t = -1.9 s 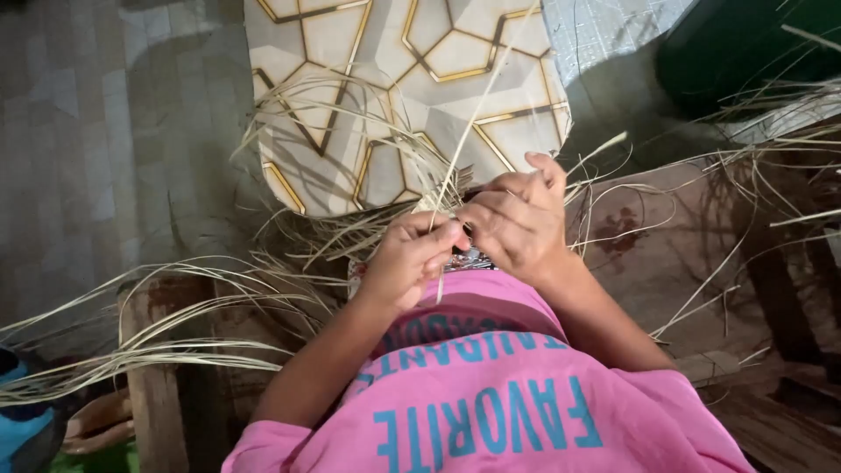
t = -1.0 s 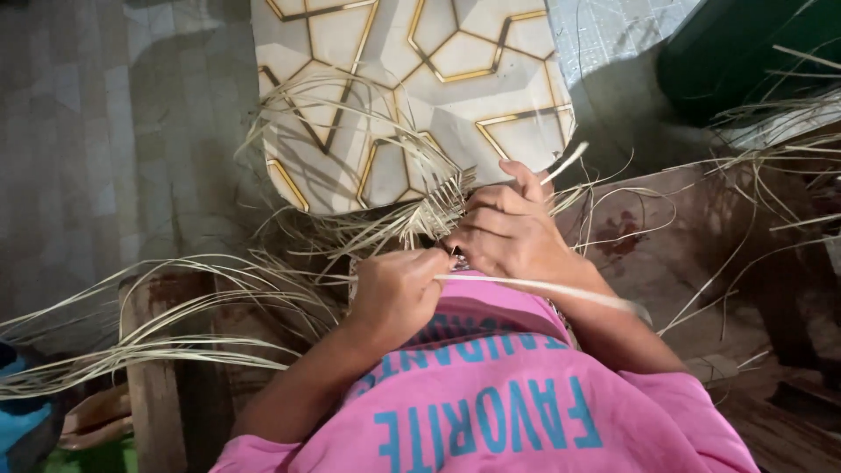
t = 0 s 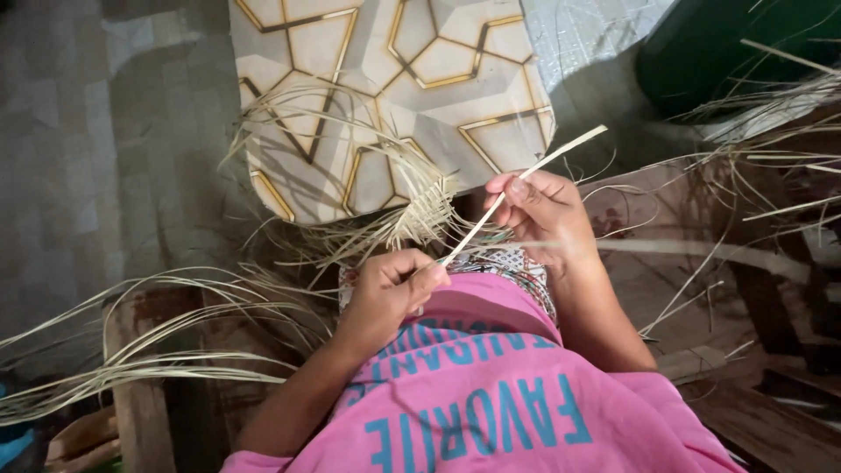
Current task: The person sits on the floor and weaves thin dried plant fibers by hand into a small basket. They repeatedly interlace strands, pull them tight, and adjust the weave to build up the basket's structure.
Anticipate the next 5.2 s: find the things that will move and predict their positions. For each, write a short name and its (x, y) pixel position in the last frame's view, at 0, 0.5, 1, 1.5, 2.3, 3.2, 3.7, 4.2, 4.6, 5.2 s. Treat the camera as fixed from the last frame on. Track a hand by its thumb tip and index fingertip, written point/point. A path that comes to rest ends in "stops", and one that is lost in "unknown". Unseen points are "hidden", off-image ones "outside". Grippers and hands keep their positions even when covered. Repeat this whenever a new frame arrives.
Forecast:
thin dried fiber strip: (506, 194) (512, 200) (501, 202) (538, 188) (534, 188) (544, 193) (551, 196) (538, 197) (544, 194) (579, 182)
thin dried fiber strip: (670, 247) (671, 159) (535, 171) (590, 147) (591, 159) (626, 154) (628, 157) (625, 151) (625, 155) (713, 153)
left hand: (443, 267)/(440, 287) (449, 267)/(447, 283) (437, 240)/(446, 229) (450, 249)/(468, 268) (470, 248)/(476, 242) (487, 241)/(495, 253) (489, 243)/(496, 253) (488, 216)/(503, 199) (496, 217)/(504, 220) (468, 222)/(477, 230)
right hand: (511, 180)/(493, 181) (533, 179)/(511, 173) (517, 216)/(502, 189) (526, 194)/(519, 192) (539, 187)/(528, 181) (555, 184)/(554, 191) (552, 185)/(554, 192) (555, 184)/(555, 194) (552, 181)/(556, 191) (672, 156)/(679, 179)

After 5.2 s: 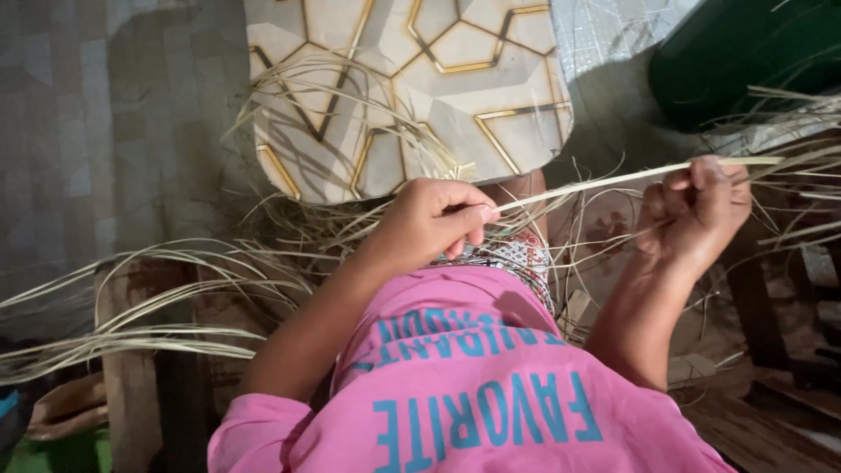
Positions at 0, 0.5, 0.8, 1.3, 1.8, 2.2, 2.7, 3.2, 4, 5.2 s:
thin dried fiber strip: (605, 183) (554, 194) (537, 204) (565, 198) (481, 230) (479, 232) (477, 234) (468, 231) (477, 212) (449, 195)
thin dried fiber strip: (742, 164) (653, 196) (647, 199) (713, 223) (611, 217) (539, 213) (538, 210) (562, 199) (589, 173) (525, 135)
left hand: (490, 214)/(498, 223) (530, 204)/(547, 185) (515, 212)/(530, 198) (286, 169)/(307, 156) (449, 253)/(460, 240) (460, 241)/(461, 226) (467, 240)/(459, 249) (432, 239)/(437, 236) (424, 232)/(429, 228) (398, 217)/(408, 230)
right hand: (700, 163)/(705, 187) (553, 205)/(559, 203) (550, 211)/(563, 199) (659, 218)/(668, 215) (511, 222)/(507, 218) (483, 227)/(487, 230) (489, 237)/(488, 245) (492, 221)/(497, 220) (517, 196)/(530, 190) (493, 176)/(496, 176)

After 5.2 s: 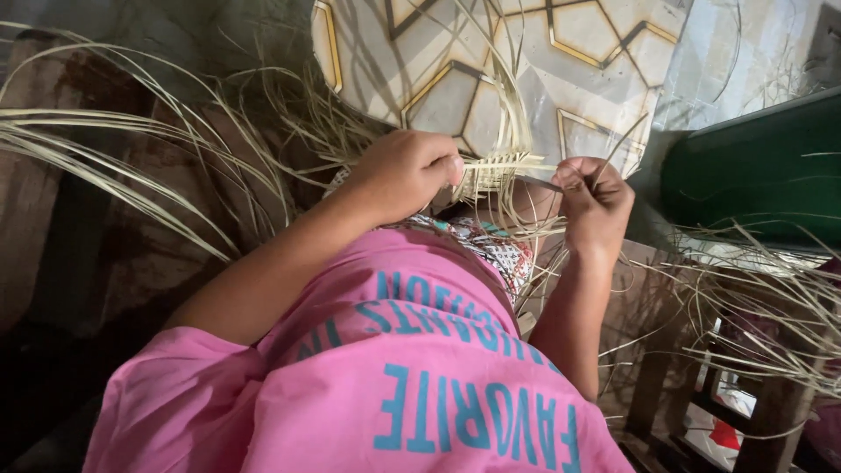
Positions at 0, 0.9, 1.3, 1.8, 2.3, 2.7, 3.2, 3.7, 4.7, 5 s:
small woven fiber basket piece: (488, 175) (488, 175) (488, 175) (488, 175) (488, 175) (488, 175) (488, 175) (488, 175) (508, 162) (508, 159)
thin dried fiber strip: (513, 167) (582, 203) (607, 221) (607, 227) (614, 222) (651, 262) (661, 258) (663, 256) (528, 146) (525, 146)
thin dried fiber strip: (615, 148) (756, 198) (810, 249) (803, 265) (798, 269) (765, 252) (767, 260) (762, 268) (609, 119) (609, 123)
left hand: (457, 162)/(458, 181) (492, 197)/(486, 220) (512, 194)/(506, 219) (522, 183)/(515, 208) (534, 203)/(539, 192) (650, 249)/(647, 252) (659, 256)/(656, 258) (650, 256)/(649, 258) (483, 164)/(483, 158) (486, 147)/(481, 145)
right hand: (557, 171)/(560, 173) (676, 211)/(677, 210) (715, 253)/(711, 259) (713, 257)/(707, 266) (687, 256)/(701, 253) (677, 248)/(675, 245) (677, 257)/(671, 243) (665, 263)/(679, 242) (557, 138)/(560, 141) (566, 139)/(563, 144)

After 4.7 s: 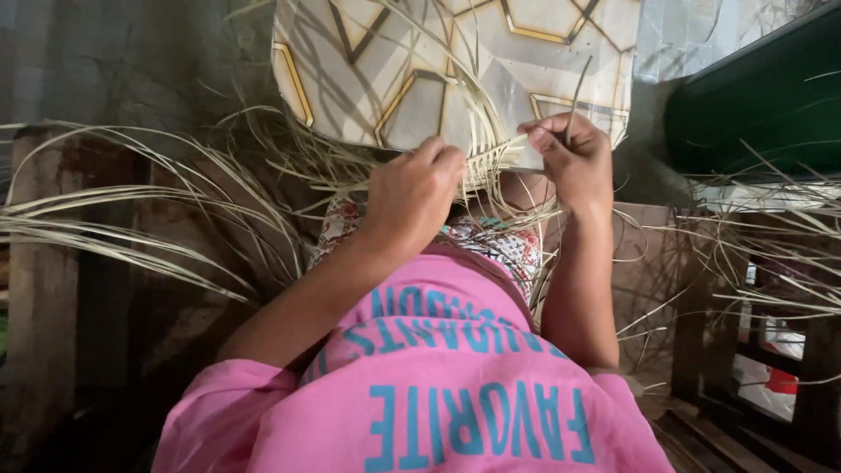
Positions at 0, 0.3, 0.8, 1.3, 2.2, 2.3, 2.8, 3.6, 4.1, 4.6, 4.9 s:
thin dried fiber strip: (499, 146) (498, 145) (498, 143) (481, 139) (479, 139) (479, 139) (477, 143) (480, 145) stops
thin dried fiber strip: (576, 102) (578, 105) (595, 101) (609, 187) (625, 196) (617, 197) (598, 210) (625, 201) (641, 191) (658, 185) (665, 196)
left hand: (459, 173)/(457, 167) (458, 154)/(453, 154) (462, 159)/(458, 156) (450, 156)/(446, 155) (445, 156)/(443, 153) (445, 156)/(444, 152) (447, 157)/(442, 157) (446, 159)/(444, 156) (448, 161)/(445, 156) (444, 155)/(447, 157) (448, 155)/(451, 151)
right hand: (528, 131)/(531, 133) (538, 130)/(536, 134) (596, 121)/(556, 117) (641, 159)/(587, 152) (652, 168)/(612, 171) (631, 170)/(605, 170) (615, 168)/(608, 165) (656, 156)/(657, 148) (670, 150)/(670, 143) (690, 138)/(684, 139) (688, 154)/(682, 154)

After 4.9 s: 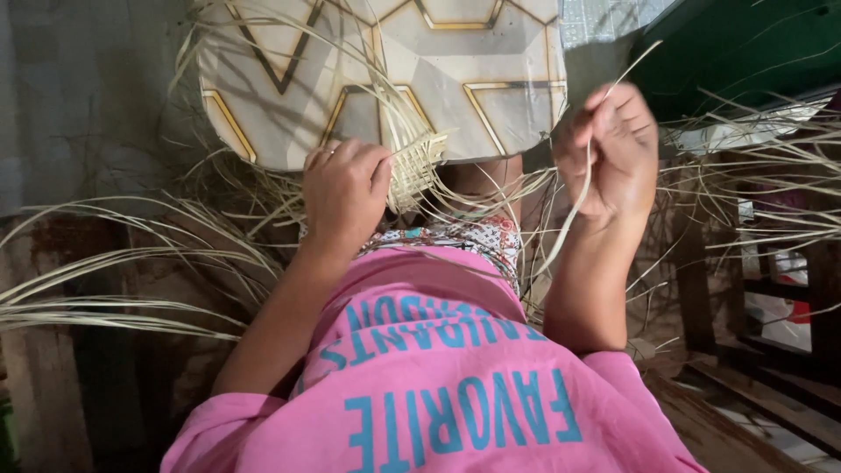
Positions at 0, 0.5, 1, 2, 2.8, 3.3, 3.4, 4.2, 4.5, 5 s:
thin dried fiber strip: (587, 158) (511, 151) (474, 160) (489, 153) (572, 138) (579, 216) (490, 179) (446, 138) (472, 168) (486, 173)
left hand: (387, 159)/(389, 154) (495, 177)/(493, 178) (398, 74)/(383, 100) (378, 60)/(361, 92) (446, 164)/(440, 164) (459, 198)/(461, 203) (440, 210)/(440, 212) (397, 176)/(402, 188) (430, 186)/(438, 220) (448, 193)/(451, 212)
right hand: (599, 112)/(592, 113) (497, 185)/(484, 194) (561, 210)/(552, 211) (584, 207)/(573, 208) (693, 165)/(693, 164) (480, 185)/(470, 182) (538, 155)/(526, 152) (493, 167)/(479, 165) (509, 146)/(509, 146) (530, 150)/(528, 151)

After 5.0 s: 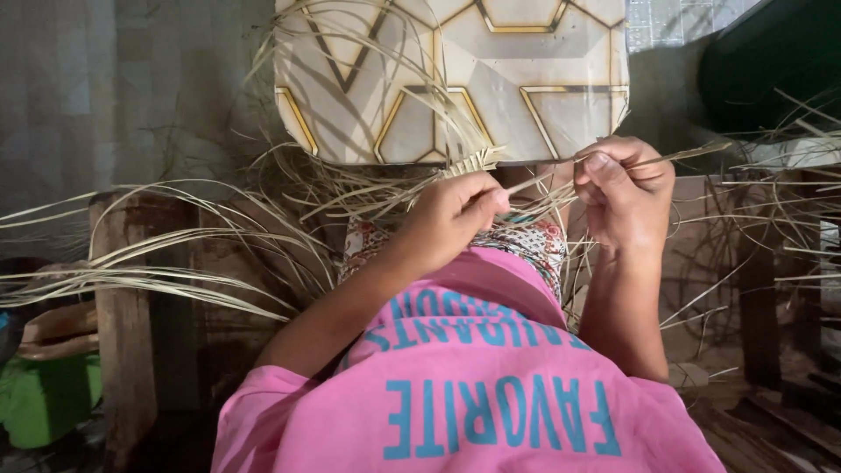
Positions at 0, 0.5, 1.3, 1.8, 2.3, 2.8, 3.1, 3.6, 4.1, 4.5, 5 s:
small woven fiber basket piece: (468, 166) (468, 166) (468, 166) (468, 166) (467, 170) (467, 174) (463, 177) (466, 175) (461, 174) (450, 165) (437, 172)
thin dried fiber strip: (541, 177) (541, 175) (524, 171) (550, 165) (511, 158) (482, 150) (476, 154) (475, 153) (470, 150) (464, 138) (430, 146)
left hand: (503, 195)/(504, 214) (499, 194)/(497, 200) (468, 182)/(478, 191) (450, 181)/(455, 179) (482, 164)/(489, 152) (453, 172)/(451, 166) (439, 184)/(431, 181) (445, 174)/(440, 169) (444, 170)/(441, 166) (424, 149)/(430, 151) (429, 148)/(433, 147)
right hand: (589, 156)/(586, 157) (583, 160)/(585, 145) (574, 159)/(571, 159) (654, 147)/(648, 155) (522, 149)/(526, 133) (502, 132)/(503, 131) (498, 131)/(500, 127) (493, 140)/(499, 130) (493, 136)/(496, 133) (531, 124)/(513, 102) (446, 141)/(437, 135)

